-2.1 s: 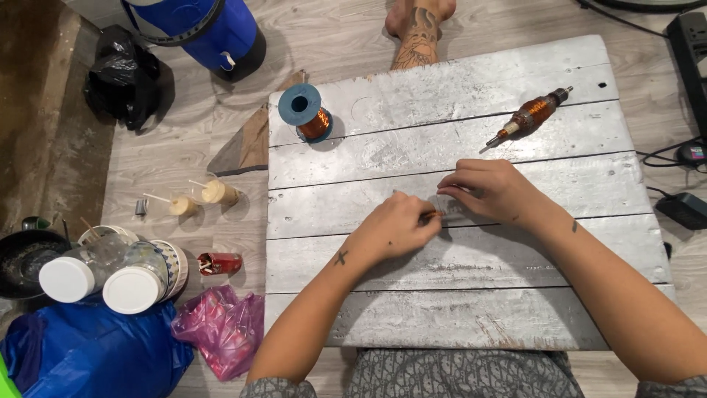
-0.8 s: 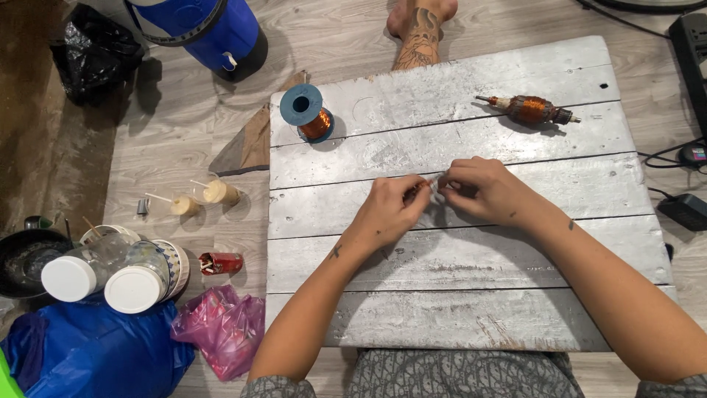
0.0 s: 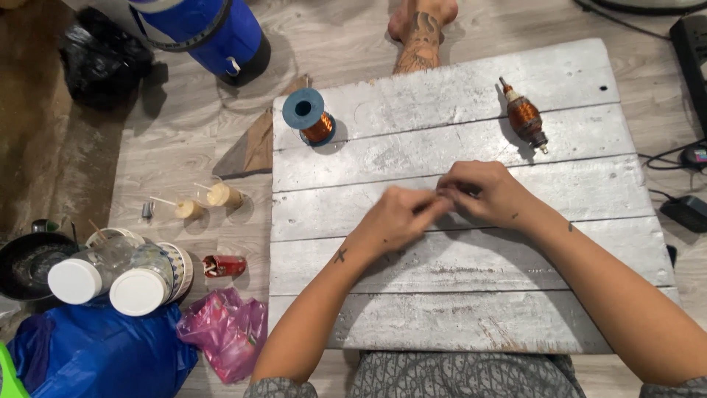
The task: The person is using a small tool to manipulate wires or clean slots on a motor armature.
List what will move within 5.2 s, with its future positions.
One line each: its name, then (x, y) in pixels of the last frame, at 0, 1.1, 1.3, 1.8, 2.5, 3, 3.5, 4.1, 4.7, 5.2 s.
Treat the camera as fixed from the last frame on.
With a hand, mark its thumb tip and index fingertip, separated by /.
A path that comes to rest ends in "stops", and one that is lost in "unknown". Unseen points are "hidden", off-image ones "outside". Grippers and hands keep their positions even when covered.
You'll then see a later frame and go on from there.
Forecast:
copper-wound motor armature: (524, 117) (524, 117) (524, 117) (524, 117) (524, 117) (524, 117) (524, 117) (478, 134) (492, 141) (486, 159)
small orange-handled blade tool: (431, 202) (425, 203) (421, 189) (423, 198) (422, 184) (430, 188) (415, 177) (424, 176) (417, 188) (354, 142)
left hand: (448, 205)/(441, 214) (432, 206)/(427, 214) (423, 198)/(419, 203) (434, 198)/(431, 205) (432, 185)/(425, 192) (435, 201)/(428, 198) (419, 177)/(416, 185) (430, 176)/(425, 180) (427, 188)/(423, 188) (406, 152)/(405, 155)
right hand: (445, 194)/(440, 191) (445, 199)/(443, 196) (438, 201)/(439, 198) (456, 187)/(452, 182) (449, 194)/(446, 191) (449, 180)/(448, 175) (437, 185)/(435, 182) (525, 133)/(488, 109) (511, 151)/(505, 120) (503, 170)/(492, 123)

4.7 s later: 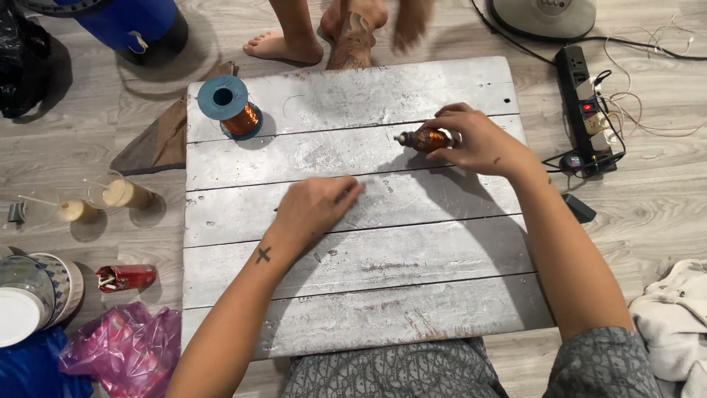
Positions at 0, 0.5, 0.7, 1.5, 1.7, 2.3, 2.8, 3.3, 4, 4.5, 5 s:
copper-wound motor armature: (431, 139) (417, 158) (420, 162) (455, 136) (461, 133) (458, 113) (455, 121) (457, 108) (451, 117) stops
small orange-handled blade tool: (347, 189) (284, 137) (258, 114) (154, 120) (152, 118) (101, 128) (52, 135) (67, 134) (187, 139) (214, 150) (280, 171)
left hand: (357, 189)/(352, 189) (342, 149)/(340, 153) (276, 105)/(282, 117) (158, 114)/(174, 130) (155, 114)/(176, 136) (104, 125)/(127, 134) (50, 131)/(87, 144) (70, 130)/(94, 151) (198, 138)/(201, 148) (229, 140)/(231, 159) (293, 166)/(293, 180)
right hand: (430, 157)/(424, 129) (421, 175)/(413, 131) (424, 178)/(414, 136) (457, 158)/(449, 121) (461, 155)/(453, 118) (450, 130)/(461, 101) (461, 139)/(449, 112) (446, 122)/(459, 103) (440, 397)/(396, 384) unknown

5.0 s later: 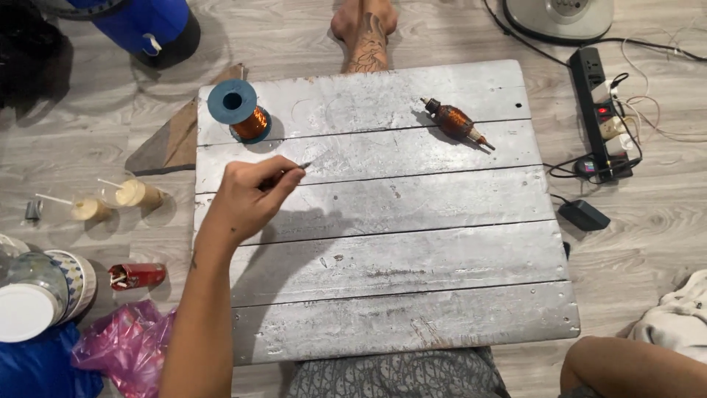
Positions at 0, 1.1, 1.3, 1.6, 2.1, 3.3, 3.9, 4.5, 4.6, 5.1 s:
small orange-handled blade tool: (287, 172) (368, 222) (355, 196) (372, 238) (362, 201) (367, 225) (372, 230) (369, 217) (378, 235) (366, 218)
left hand: (302, 169)/(300, 182) (374, 223)/(368, 225) (360, 204)/(357, 207) (373, 244)/(371, 248) (366, 207)/(364, 215) (375, 230)/(374, 238) (375, 236)/(381, 244) (377, 224)/(372, 227) (384, 239)/(372, 244) (377, 222)/(370, 226)
right hand: outside (385, 223)/(389, 222) (381, 222)/(381, 222) (383, 211)/(385, 209) (386, 214)/(384, 211) (390, 218)/(388, 220) (392, 225)/(393, 224) (396, 214)/(397, 211) (398, 207)/(400, 205) (392, 211)/(388, 211)

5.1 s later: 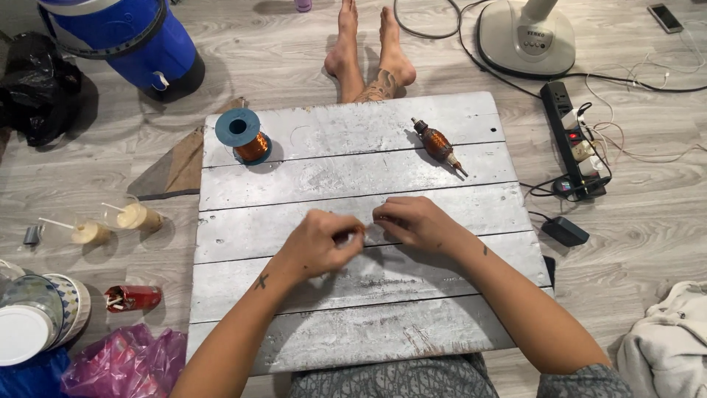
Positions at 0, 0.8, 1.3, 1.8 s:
small orange-handled blade tool: (356, 230) (367, 253) (353, 221) (355, 218)
left hand: (366, 232)/(360, 238) (377, 258)/(360, 263) (366, 223)/(356, 230) (358, 221)/(345, 230)
right hand: (379, 223)/(376, 223) (381, 227)/(379, 225) (377, 231)/(378, 233) (379, 242)/(376, 237)

